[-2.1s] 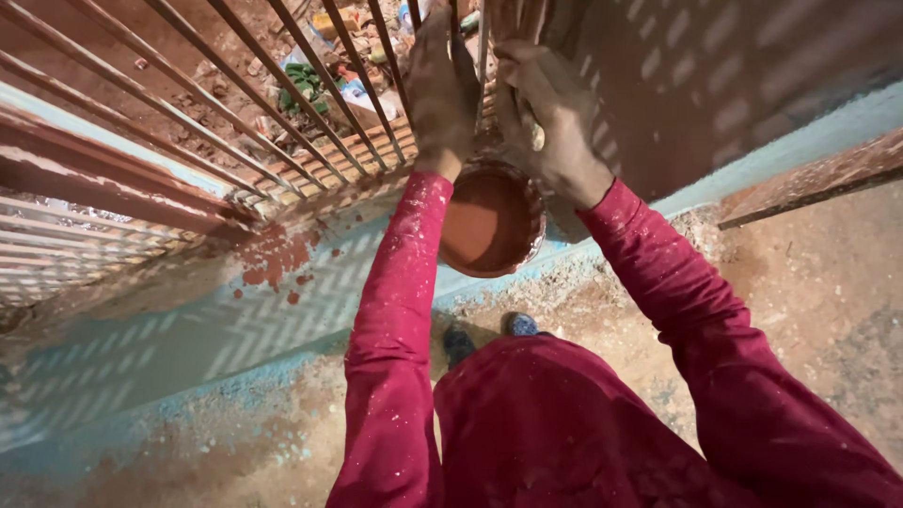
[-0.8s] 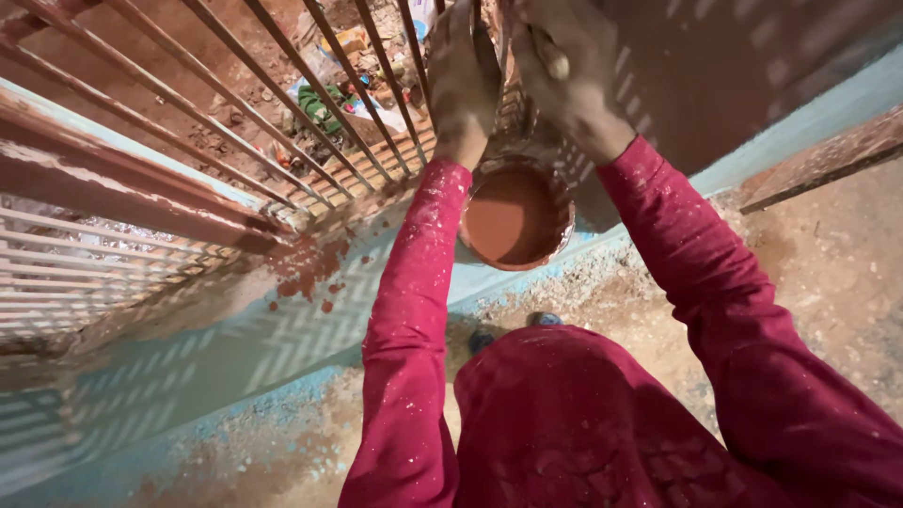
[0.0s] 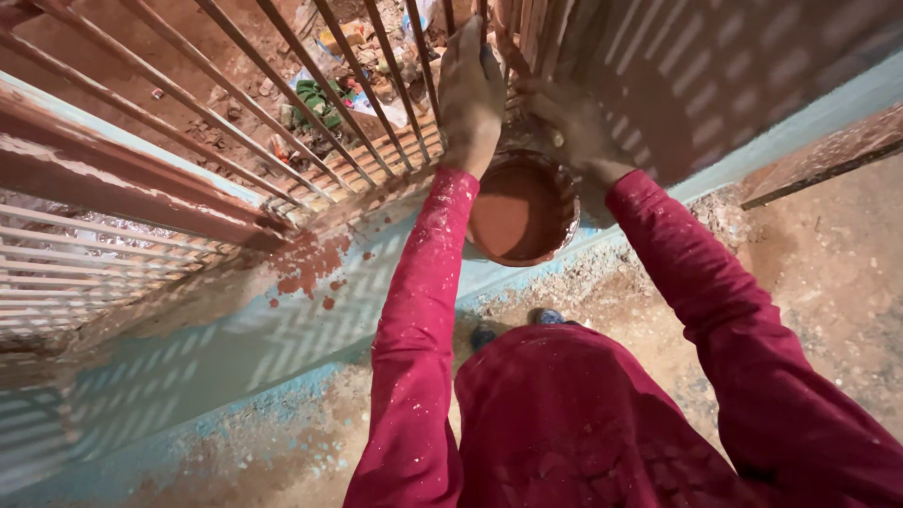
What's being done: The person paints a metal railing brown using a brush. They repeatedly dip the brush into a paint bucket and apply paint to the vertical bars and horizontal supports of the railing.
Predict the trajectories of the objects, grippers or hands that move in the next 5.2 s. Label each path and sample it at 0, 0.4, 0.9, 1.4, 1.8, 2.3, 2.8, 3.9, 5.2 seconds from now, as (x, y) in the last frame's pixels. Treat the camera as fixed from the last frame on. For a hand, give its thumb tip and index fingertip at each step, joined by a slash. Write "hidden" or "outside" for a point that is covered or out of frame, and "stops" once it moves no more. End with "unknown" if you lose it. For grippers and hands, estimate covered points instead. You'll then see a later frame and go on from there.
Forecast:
paint brush: (525, 82) (568, 18) (571, 15) (555, 46) (536, 74) (530, 90) (534, 108) (521, 119) (513, 127)
left hand: (485, 48)/(473, 17) (486, 40)/(476, 11) (485, 47)/(477, 17) (475, 61)/(457, 34) (467, 69)/(449, 44) (472, 70)/(453, 47) (470, 75)/(452, 51) (474, 91)/(458, 68) (484, 114)/(473, 91)
right hand: (537, 123)/(525, 105) (597, 59)/(595, 56) (590, 47)/(580, 36) (572, 70)/(575, 63) (548, 94)/(550, 86) (531, 120)/(527, 105) (535, 131)/(529, 117) (531, 144)/(525, 136) (515, 152)/(506, 143)

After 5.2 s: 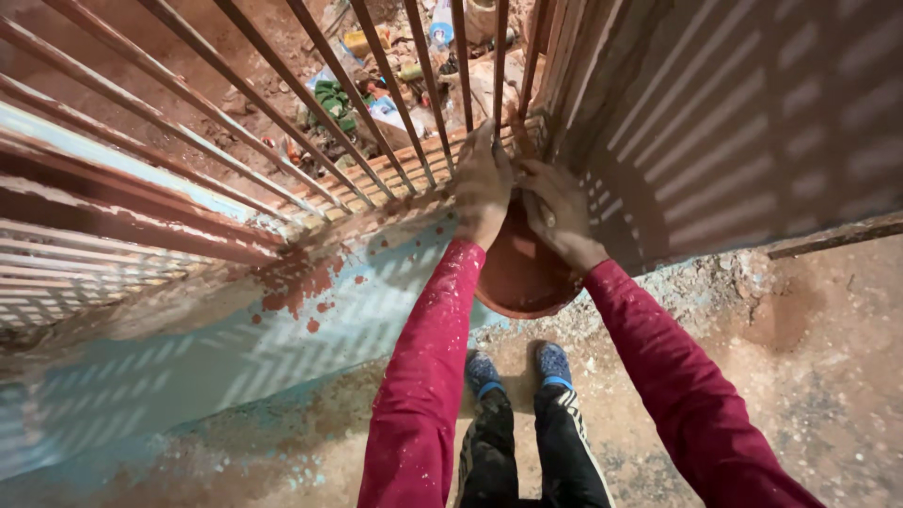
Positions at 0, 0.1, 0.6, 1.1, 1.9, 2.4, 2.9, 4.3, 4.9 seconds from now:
paint brush: (528, 162) (528, 149) (549, 161) (557, 153) (556, 128) (569, 89) (599, 43) (594, 90) (571, 110)
left hand: (498, 143)/(489, 118) (497, 145)/(487, 121) (495, 146)/(487, 125) (495, 143)/(486, 119) (518, 97)/(506, 64) (519, 64)/(512, 32) (528, 73)/(524, 23) (524, 86)/(520, 43) (520, 87)/(513, 48)
right hand: (527, 188)/(518, 178) (527, 185)/(520, 175) (555, 186)/(551, 177) (552, 167)/(550, 151) (544, 150)/(548, 114) (563, 85)/(558, 60) (584, 51)/(576, 29) (572, 149)/(576, 116) (556, 135)/(551, 111)

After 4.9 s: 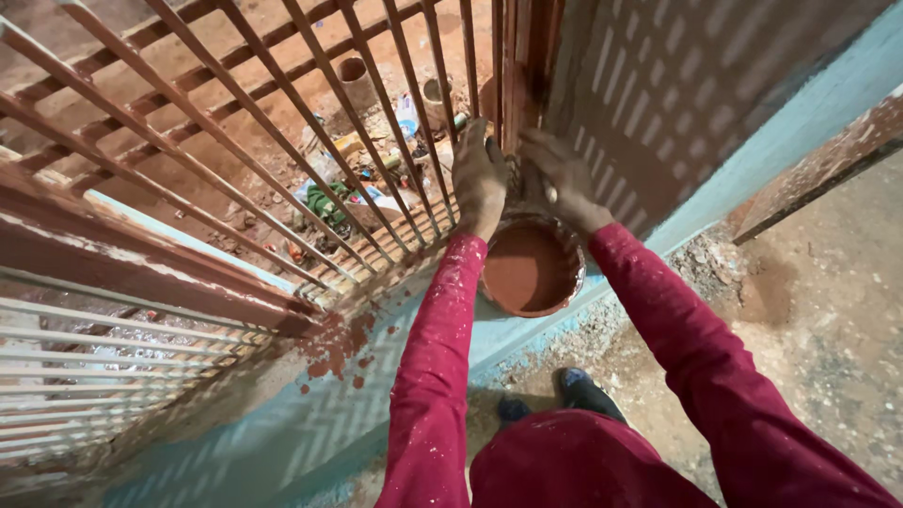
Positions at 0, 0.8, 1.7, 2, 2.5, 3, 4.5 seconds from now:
paint brush: (533, 148) (527, 167) (542, 306) (566, 203) (547, 175) (535, 197) (543, 184)
left hand: (492, 142)/(480, 117) (491, 160)/(480, 139) (499, 201)/(489, 182) (500, 177)/(490, 159) (507, 161)/(498, 138) (501, 175)/(488, 154) (504, 169)/(492, 148)
right hand: (528, 168)/(519, 152) (528, 191)/(521, 171) (559, 316)/(543, 309) (568, 222)/(560, 209) (544, 193)/(543, 172) (536, 210)/(530, 195) (543, 199)/(538, 183)

